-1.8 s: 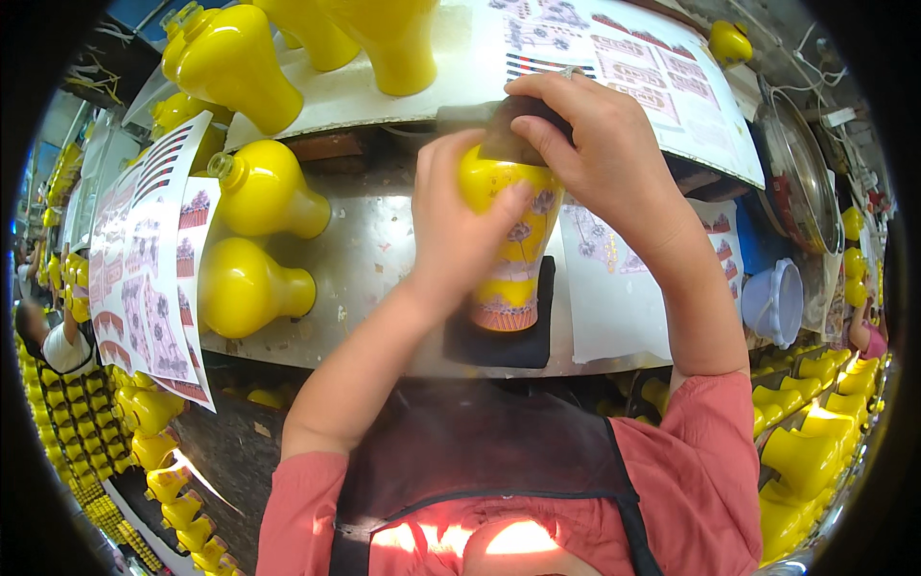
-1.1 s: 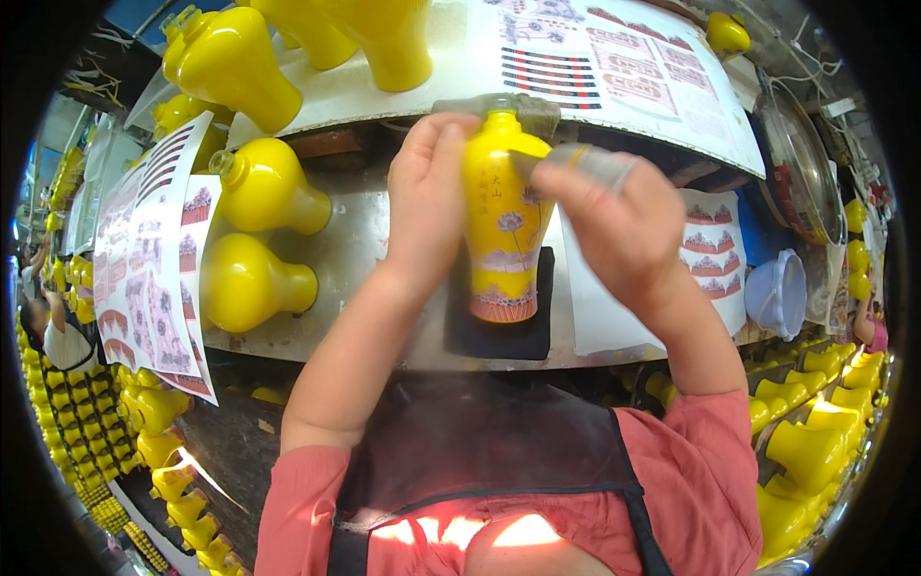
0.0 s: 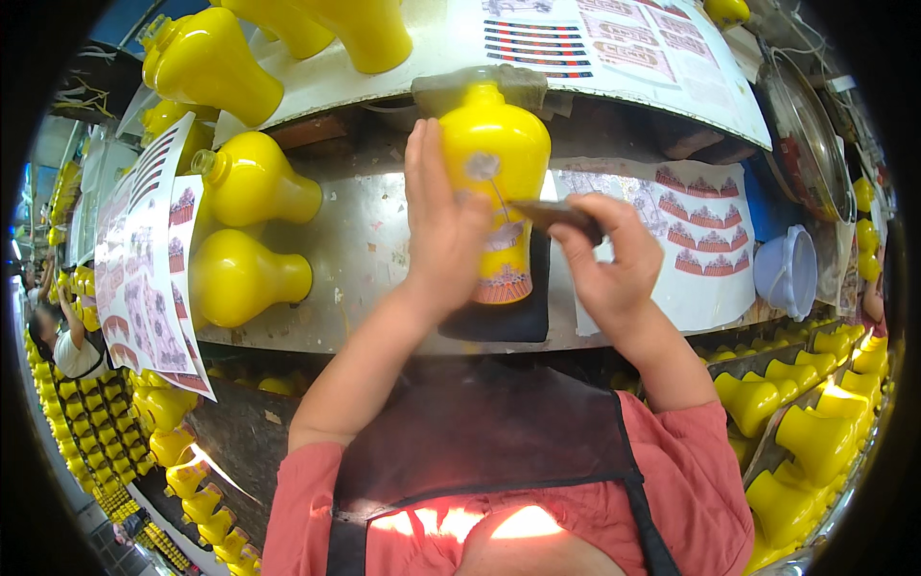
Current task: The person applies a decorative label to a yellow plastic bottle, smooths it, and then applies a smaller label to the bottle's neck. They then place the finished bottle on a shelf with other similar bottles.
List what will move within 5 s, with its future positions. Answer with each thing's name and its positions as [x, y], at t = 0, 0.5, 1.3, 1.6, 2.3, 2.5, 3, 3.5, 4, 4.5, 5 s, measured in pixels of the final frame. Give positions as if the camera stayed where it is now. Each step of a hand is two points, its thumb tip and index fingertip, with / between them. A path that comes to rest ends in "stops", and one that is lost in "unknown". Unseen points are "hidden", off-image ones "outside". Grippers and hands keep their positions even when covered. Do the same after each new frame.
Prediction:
dark brown flat scraper: [555, 217] [541, 154] [527, 202] [551, 194] [540, 184] [540, 186] [539, 135] [571, 141] [567, 115] [490, 94] [469, 266]
left hand: [481, 194]/[429, 124] [519, 222]/[429, 130] [522, 235]/[428, 151] [513, 240]/[428, 157] [523, 281]/[463, 169] [526, 275]/[466, 170] [526, 276]/[467, 177] [524, 274]/[461, 186] [512, 276]/[443, 191] [503, 238]/[441, 174] [420, 222]/[447, 186]
right hand: [554, 220]/[568, 191] [544, 160]/[555, 122] [532, 212]/[517, 181] [549, 210]/[556, 174] [543, 187]/[555, 152] [532, 196]/[542, 157] [546, 146]/[551, 120] [555, 163]/[568, 139] [546, 134]/[553, 92] [504, 106]/[497, 83] [515, 280]/[482, 281]

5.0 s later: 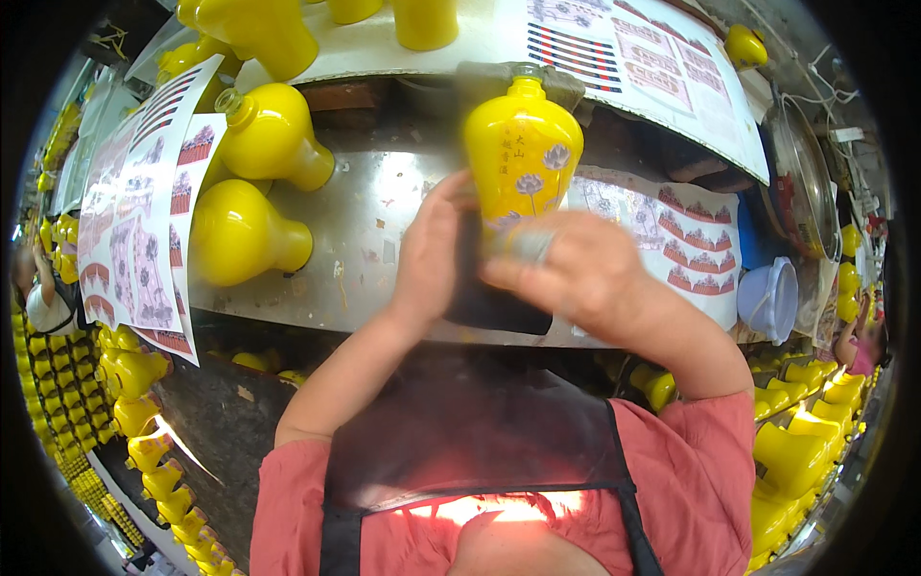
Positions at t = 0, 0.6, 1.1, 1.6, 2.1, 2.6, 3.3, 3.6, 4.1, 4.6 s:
dark brown flat scraper: [492, 248] [578, 197] [575, 159] [574, 186] [525, 211] [578, 107] [523, 248] [555, 250] [595, 119] [569, 105]
left hand: [444, 201]/[469, 172] [527, 270]/[495, 174] [523, 269]/[499, 179] [525, 266]/[504, 181] [514, 273]/[468, 177] [508, 270]/[473, 183] [511, 266]/[465, 177] [516, 267]/[488, 182] [530, 232]/[456, 130] [522, 185]/[459, 111]
right hand: [534, 268]/[505, 263] [581, 220]/[589, 207] [581, 159]/[602, 138] [575, 181]/[599, 162] [533, 212]/[547, 192] [582, 96]/[587, 79] [543, 255]/[551, 250] [559, 253]/[573, 241] [593, 123]/[602, 97] [574, 101]/[572, 71]

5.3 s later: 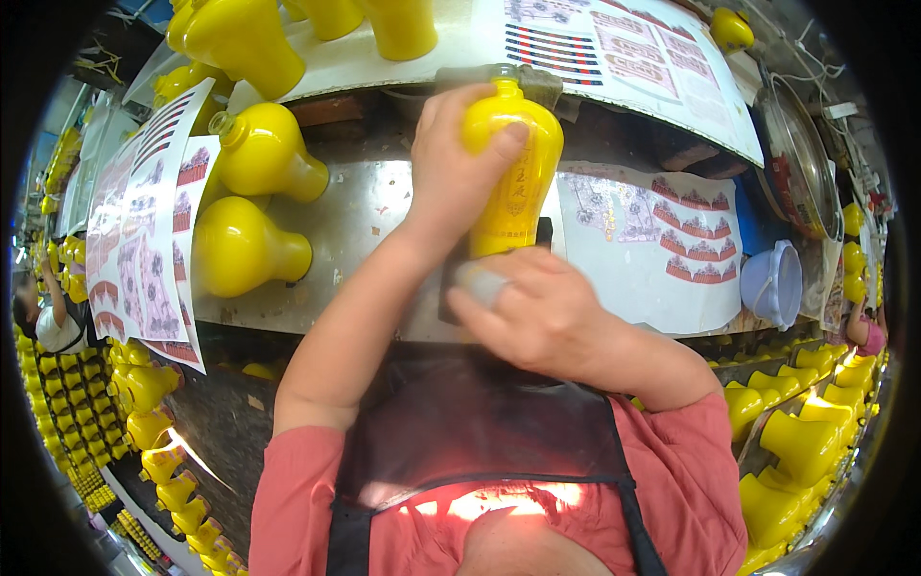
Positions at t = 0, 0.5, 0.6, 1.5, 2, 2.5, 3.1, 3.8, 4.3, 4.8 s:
yellow bottle with flower decals: [511, 180] [509, 179] [508, 178] [508, 178] [485, 176] [485, 172] [494, 176] [500, 177] [507, 178] [518, 190]
dark brown flat scraper: [556, 158] [562, 197] [542, 204] [526, 90] [590, 265] [662, 255] [610, 171] [582, 148] [639, 178] [628, 215]
narrow dark label strip with red marks: [557, 78] [557, 78] [557, 78] [557, 78] [557, 78] [557, 78] [557, 78] [553, 83] [614, 99] [545, 97]
left hand: [503, 125]/[489, 95] [468, 120]/[469, 97] [473, 122]/[474, 100] [515, 219]/[444, 124] [489, 214]/[420, 137] [485, 213]/[425, 137] [492, 226]/[439, 146] [501, 220]/[428, 134] [458, 127]/[458, 101] [482, 126]/[492, 106]
right hand: [489, 304]/[471, 285] [551, 207]/[565, 182] [550, 192]/[564, 169] [528, 81]/[522, 57] [600, 255]/[596, 250] [676, 207]/[676, 198] [608, 105]/[599, 86] [588, 84]/[576, 109] [631, 99]/[626, 107] [566, 86]/[550, 104]

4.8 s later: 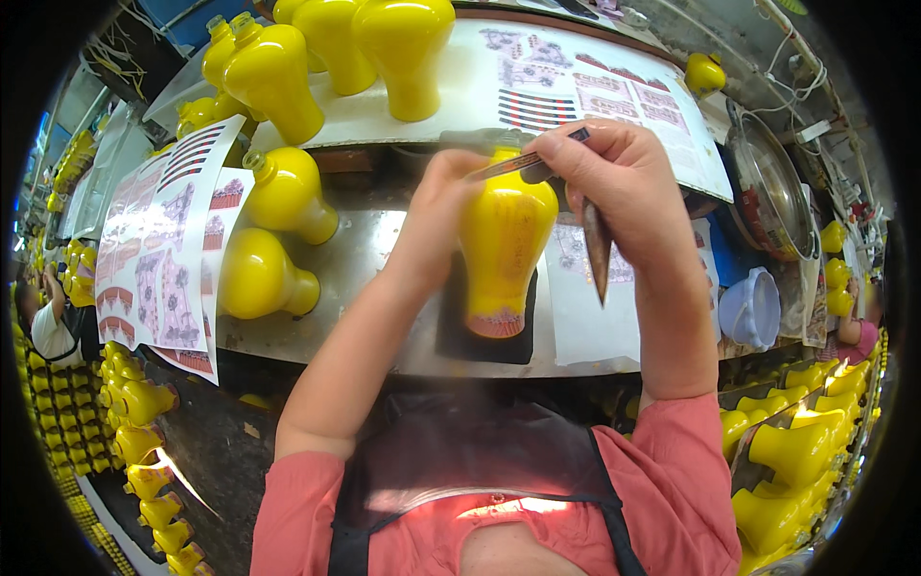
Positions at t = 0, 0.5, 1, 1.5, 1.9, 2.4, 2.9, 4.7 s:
yellow bottle with flower decals: [507, 238] [511, 258] [514, 262] [511, 259] [511, 257] [510, 257] [512, 260] [514, 265]
dark brown flat scraper: [596, 252] [585, 299] [582, 316] [574, 307] [573, 293] [573, 290] [575, 299] [592, 282]
narrow dark label strip with red marks: [528, 158] [533, 205] [540, 227] [534, 220] [534, 207] [534, 204] [536, 215] [528, 237]
left hand: [478, 182]/[486, 164] [506, 231]/[497, 185] [506, 227]/[502, 218] [505, 216]/[487, 213] [501, 201]/[486, 200] [502, 202]/[489, 196] [504, 211]/[486, 211] [499, 233]/[483, 224]
right hand: [544, 149]/[532, 164] [567, 209]/[555, 207] [556, 222]/[551, 216] [556, 222]/[560, 222] [553, 207]/[556, 208] [553, 201]/[554, 200] [554, 210]/[555, 208] [557, 192]/[553, 172]

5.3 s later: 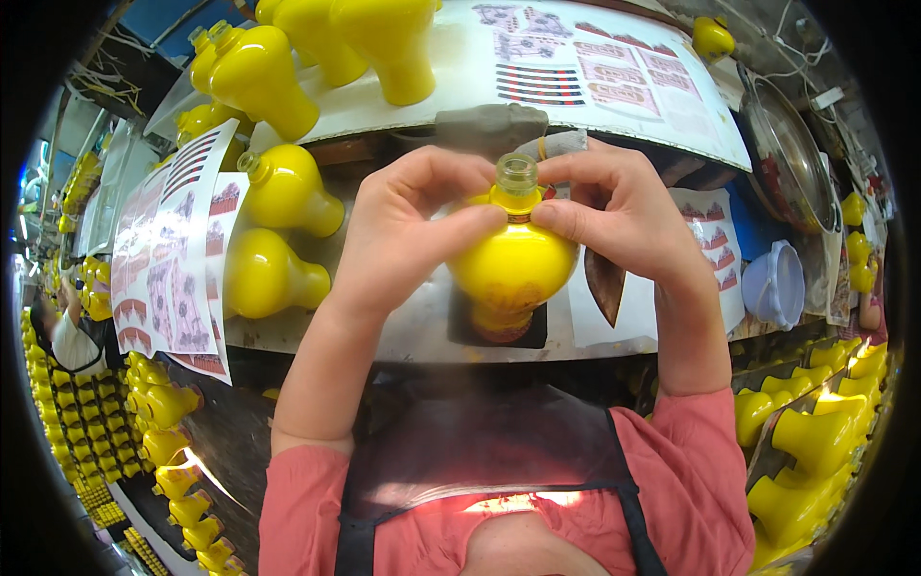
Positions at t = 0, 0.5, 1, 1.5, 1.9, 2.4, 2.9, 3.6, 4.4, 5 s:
yellow bottle with flower decals: [512, 252] [511, 258] [513, 258] [518, 264] [523, 266] [513, 270] [514, 278] [509, 278] [506, 274] [494, 246]
dark brown flat scraper: [604, 282] [608, 289] [610, 290] [610, 293] [610, 298] [595, 309] [603, 337] [584, 317] [592, 311] [577, 270]
narrow dark label strip with red marks: [520, 219] [519, 225] [529, 230] [528, 232] [535, 237] [518, 240] [537, 244] [527, 241] [507, 234] [497, 208]
left hand: [494, 212]/[482, 192] [479, 207]/[470, 175] [491, 203]/[487, 174] [480, 241]/[475, 218] [483, 250]/[488, 210] [493, 215]/[494, 172] [517, 226]/[517, 194] [506, 251]/[504, 206] [487, 237]/[493, 196] [462, 213]/[475, 156]
right hand: [541, 214]/[528, 182] [547, 225]/[533, 192] [551, 228]/[540, 190] [554, 230]/[542, 192] [557, 239]/[550, 199] [544, 238]/[538, 203] [565, 253]/[572, 238] [559, 223]/[563, 214] [555, 228]/[547, 204] [516, 191]/[521, 177]

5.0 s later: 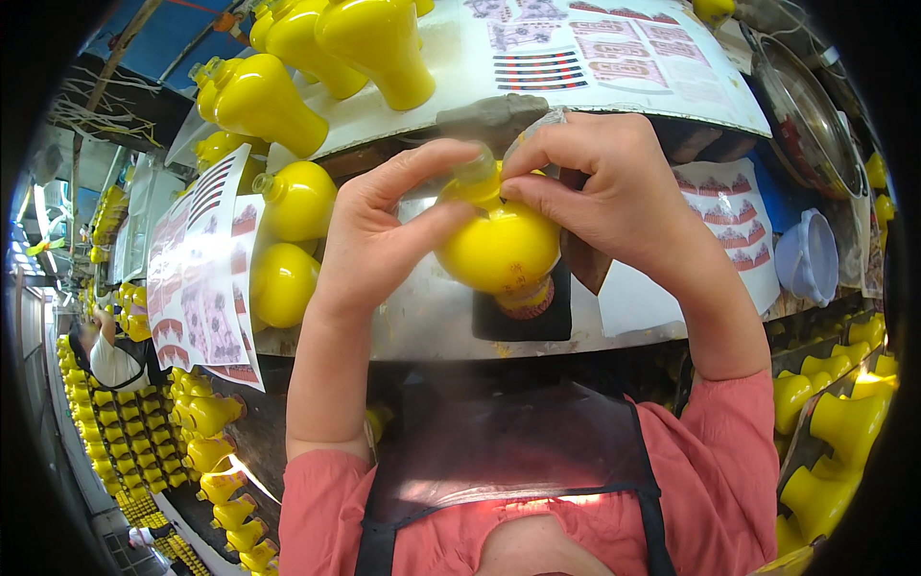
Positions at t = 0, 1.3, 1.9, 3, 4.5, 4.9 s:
yellow bottle with flower decals: [499, 242] [504, 236] [500, 233] [498, 229] [482, 225] [485, 225]
dark brown flat scraper: [586, 259] [594, 254] [567, 295] [586, 319] [514, 311] [513, 314]
narrow dark label strip with red marks: [498, 203] [499, 205] [500, 202] [493, 190] [472, 185] [477, 181]
left hand: [464, 212]/[471, 154] [471, 209]/[476, 152] [481, 202]/[479, 145] [473, 206]/[458, 150] [453, 196]/[445, 154] [464, 184]/[449, 156]
right hand: [515, 184]/[518, 169] [521, 182]/[520, 166] [524, 213]/[532, 194] [516, 274]/[519, 161] [485, 272]/[499, 165] [482, 274]/[499, 166]

